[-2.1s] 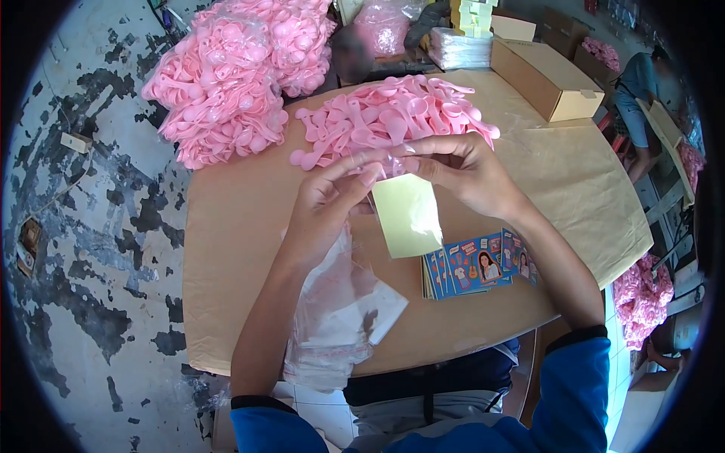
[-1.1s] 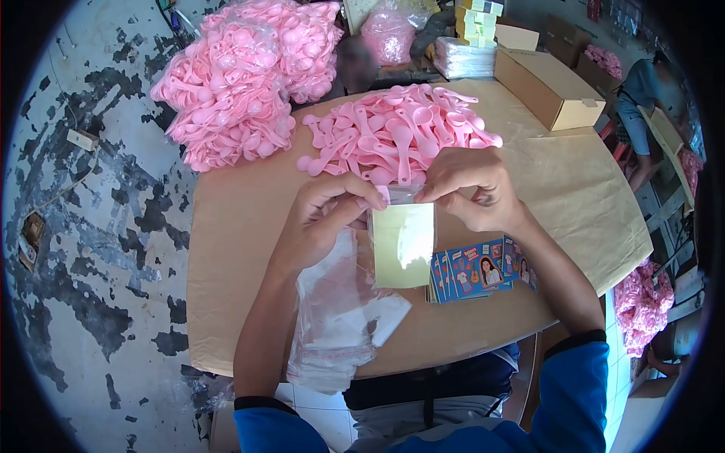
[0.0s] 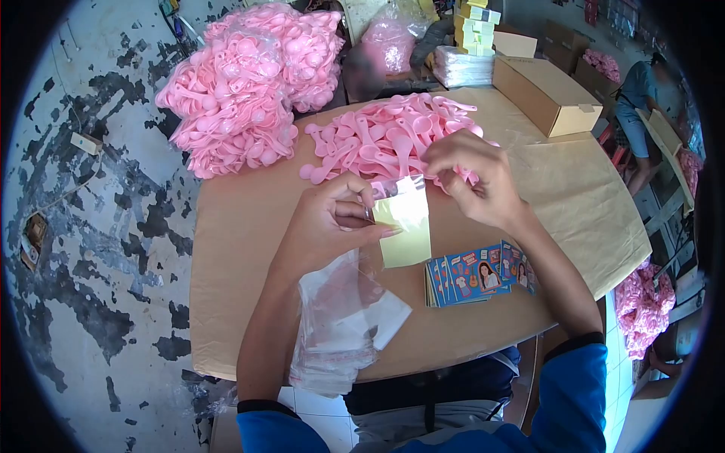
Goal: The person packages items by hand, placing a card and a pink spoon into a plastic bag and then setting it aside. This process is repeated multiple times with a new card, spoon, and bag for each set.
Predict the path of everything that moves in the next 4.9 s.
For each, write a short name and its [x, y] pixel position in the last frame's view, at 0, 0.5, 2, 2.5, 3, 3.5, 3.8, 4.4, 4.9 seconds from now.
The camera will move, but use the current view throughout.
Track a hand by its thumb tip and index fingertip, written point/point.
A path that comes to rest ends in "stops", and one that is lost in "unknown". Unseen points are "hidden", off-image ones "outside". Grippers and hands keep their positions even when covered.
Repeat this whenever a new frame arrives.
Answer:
clear packet with card and pink spoon: [402, 222] [580, 172] hidden hidden hidden hidden hidden hidden hidden
clear plastic bag: hidden hidden hidden hidden [357, 182] [393, 205] [388, 216] [400, 232] [374, 166]
left hand: [388, 233]/[371, 207] [352, 229]/[349, 205] [321, 233]/[324, 234] [323, 215]/[330, 210] [357, 193]/[365, 175] [379, 195]/[383, 173] [391, 204]/[397, 200] [394, 209]/[399, 211] [297, 165]/[327, 126]
right hand: [442, 177]/[428, 165] [605, 158]/[593, 133] [368, 280]/[379, 260] [349, 249]/[351, 223] [370, 160]/[366, 161] [418, 176]/[407, 184] [415, 190]/[411, 184] [423, 185]/[418, 196] [448, 139]/[423, 153]

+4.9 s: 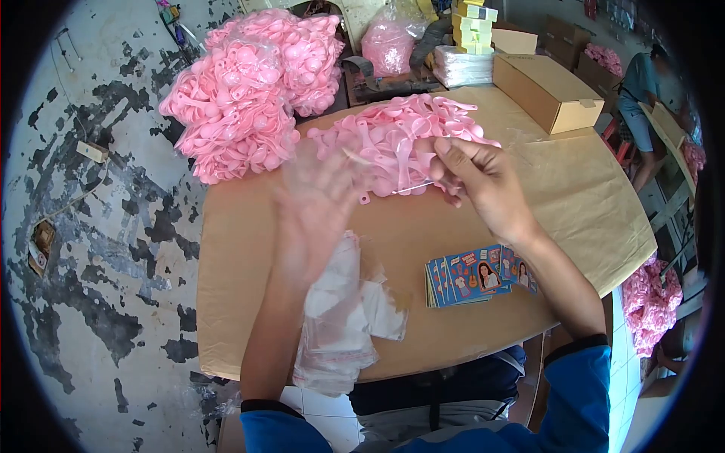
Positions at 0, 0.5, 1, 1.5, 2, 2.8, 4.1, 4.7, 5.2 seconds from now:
stack of clear plastic bags: [336, 314] [336, 314] [332, 313] [326, 312] [322, 315] [307, 327] [313, 321] [300, 322] [310, 318]
clear plastic bag: [368, 170] [288, 183] [260, 295] [271, 329] [267, 302] [255, 310] [248, 352] [237, 371] [271, 358]
left hand: [292, 171]/[323, 132] [298, 160]/[331, 154] [262, 287]/[270, 278] [274, 314]/[285, 287] [273, 293]/[291, 278] [239, 325]/[255, 295] [241, 363]/[247, 329] [233, 376]/[225, 344] [272, 371]/[269, 336]
right hand: [440, 141]/[417, 155] [390, 285]/[376, 233] [367, 298]/[360, 250] [368, 334]/[363, 287] [369, 267]/[363, 239] [321, 229]/[318, 228] [358, 286]/[299, 281] [349, 312]/[313, 279] [304, 338]/[344, 281]

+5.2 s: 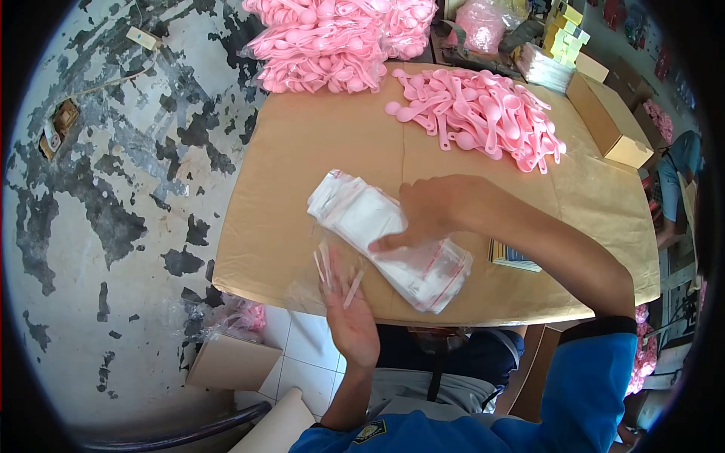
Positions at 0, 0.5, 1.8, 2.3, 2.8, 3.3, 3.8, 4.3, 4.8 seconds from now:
clear plastic bag: [326, 277] [310, 213] [458, 132] [479, 150] [422, 104] [439, 117] [455, 115] [460, 125] [458, 131]
blue picture card with yellow back: hidden hidden [569, 256] [576, 181] [498, 105] [484, 125] [481, 118] [479, 125] [480, 125]
left hand: [329, 293]/[325, 253] [308, 222]/[312, 189] [496, 133]/[496, 140] [497, 140]/[497, 145] [443, 93]/[451, 100] [466, 113]/[472, 117] [469, 110]/[469, 106] [467, 113]/[472, 114] [470, 108]/[473, 95]
right hand: [378, 260]/[421, 214] [372, 236]/[416, 247] [574, 265]/[577, 248] [585, 194]/[581, 192] [506, 121]/[504, 124] [490, 140]/[480, 130] [486, 144]/[471, 140] [488, 147]/[473, 148] [494, 138]/[475, 133]

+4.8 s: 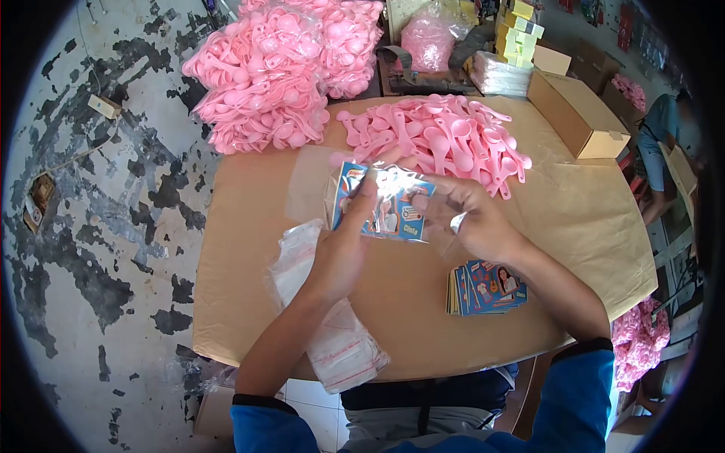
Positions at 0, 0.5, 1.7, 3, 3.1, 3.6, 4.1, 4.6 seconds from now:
stack of clear plastic bags: [326, 309] [326, 309] [329, 309] [354, 299] [360, 301] [374, 307] stops
clear plastic bag: [374, 202] [311, 205] [288, 181] [314, 319] [318, 321] [331, 333] [307, 338] [374, 188]
blue picture card with yellow back: [383, 203] [265, 200] [238, 184] [296, 321] [300, 325] [318, 336] [292, 343] [340, 181]
left hand: [379, 177]/[392, 149] [303, 224]/[303, 144] [261, 181]/[263, 123] [312, 300]/[302, 273] [315, 303]/[308, 276] [338, 314]/[325, 282] [313, 318]/[296, 280] [390, 182]/[385, 134]
right hand: [415, 202]/[397, 197] [389, 254]/[384, 256] [346, 347]/[329, 339] [334, 304]/[343, 261] [338, 307]/[350, 263] [362, 300]/[363, 261] [368, 273]/[359, 252] [462, 195]/[426, 170]

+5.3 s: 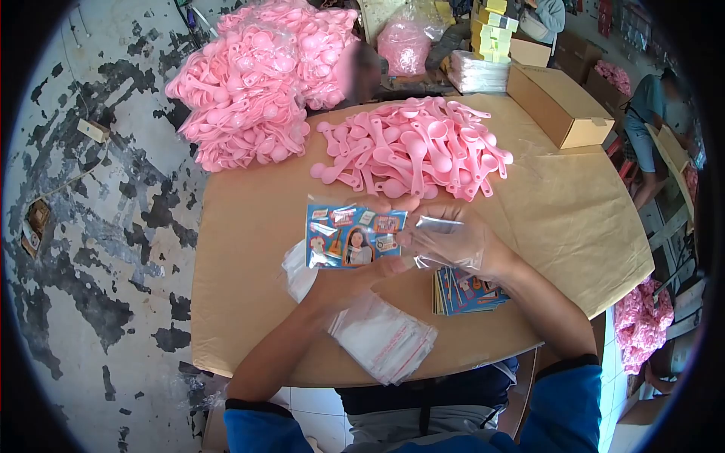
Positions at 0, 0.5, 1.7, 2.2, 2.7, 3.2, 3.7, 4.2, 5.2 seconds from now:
clear plastic bag: [391, 238] [375, 224] [379, 214] [466, 145] [429, 194] [407, 222] [401, 226] [404, 235] [397, 227]
blue picture card with yellow back: [356, 238] [337, 228] [335, 219] [446, 151] [428, 220] [409, 252] [402, 255] [402, 266] [397, 253]
pink plastic spoon: hidden hidden [422, 213] [478, 139] [418, 202] [404, 230] [401, 231] [402, 238] [402, 225]
left hand: [409, 263]/[388, 203] [393, 242]/[363, 198] [373, 220]/[355, 185] [368, 196]/[345, 169] [437, 229]/[435, 201] [396, 205]/[401, 192] [381, 202]/[393, 184] [384, 224]/[401, 187] [384, 197]/[401, 195]
right hand: [403, 237]/[394, 229] [445, 193]/[438, 215] [450, 212]/[438, 208] [503, 142]/[506, 146] [441, 134]/[439, 146] [410, 185]/[404, 178] [400, 194]/[394, 174] [415, 180]/[414, 171] [550, 133]/[540, 131]

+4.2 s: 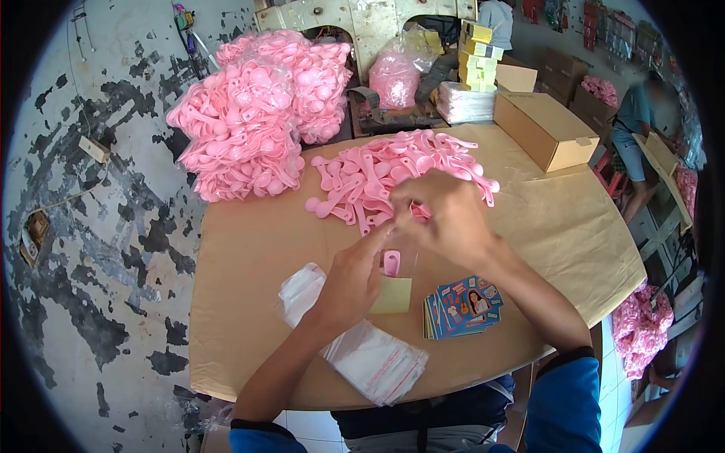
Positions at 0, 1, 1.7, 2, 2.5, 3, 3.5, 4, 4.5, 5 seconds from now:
clear plastic bag: [393, 266] [387, 258] [390, 254] [391, 254] [403, 260] [401, 271] [402, 270] [404, 286] [408, 295] [406, 295]
blue picture card with yellow back: [392, 294] [388, 282] [389, 279] [389, 281] [398, 286] [401, 292] [402, 285] [402, 297] [406, 305] [405, 306]
pink plastic spoon: [391, 270] [392, 256] [395, 257] [396, 257] [407, 265] [407, 257] [406, 254] [412, 262] stops
left hand: [374, 256]/[390, 223] [375, 231]/[391, 229] [380, 230]/[400, 225] [381, 230]/[401, 224] [396, 243]/[410, 220] [385, 239]/[398, 225] [391, 249]/[401, 235] [386, 258]/[399, 258] [381, 264]/[396, 269] [375, 267]/[390, 274]
right hand: [402, 216]/[401, 207] [532, 161]/[523, 159] [544, 157]/[540, 150] [550, 175]/[547, 166] [411, 282]/[398, 259] [414, 257]/[406, 243] [426, 248]/[413, 235] [444, 256]/[429, 259] [448, 259]/[434, 265] [445, 268]/[432, 272]

